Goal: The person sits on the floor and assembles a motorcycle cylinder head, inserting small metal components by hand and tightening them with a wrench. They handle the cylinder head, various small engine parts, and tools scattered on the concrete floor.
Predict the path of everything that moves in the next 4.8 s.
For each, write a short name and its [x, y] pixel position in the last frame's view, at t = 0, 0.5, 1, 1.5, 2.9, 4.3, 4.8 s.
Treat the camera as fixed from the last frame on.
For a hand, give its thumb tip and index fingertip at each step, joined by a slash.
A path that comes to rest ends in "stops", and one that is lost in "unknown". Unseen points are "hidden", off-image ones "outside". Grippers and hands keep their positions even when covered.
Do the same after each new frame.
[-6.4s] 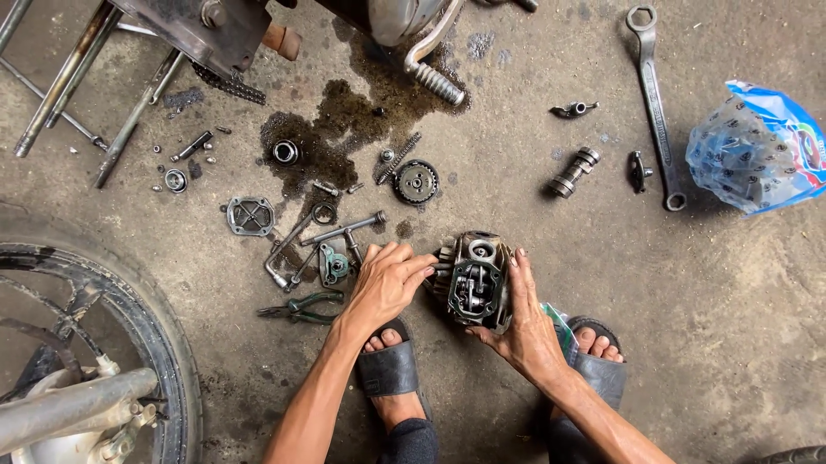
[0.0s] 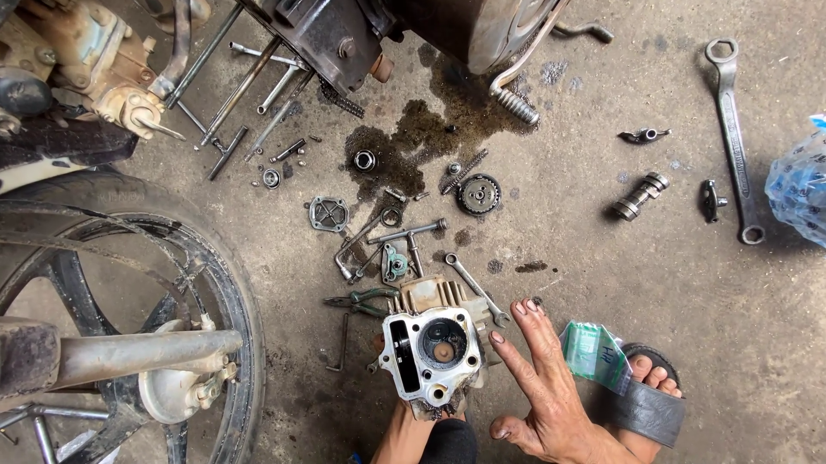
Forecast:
motorcycle cylinder head: hidden hidden [419, 348] [346, 258] [329, 245] [224, 113] [227, 119]
right hand: [499, 431]/[495, 339] [481, 453]/[467, 364] [494, 436]/[481, 346] [607, 333]/[622, 302] [344, 253]/[351, 245] unknown

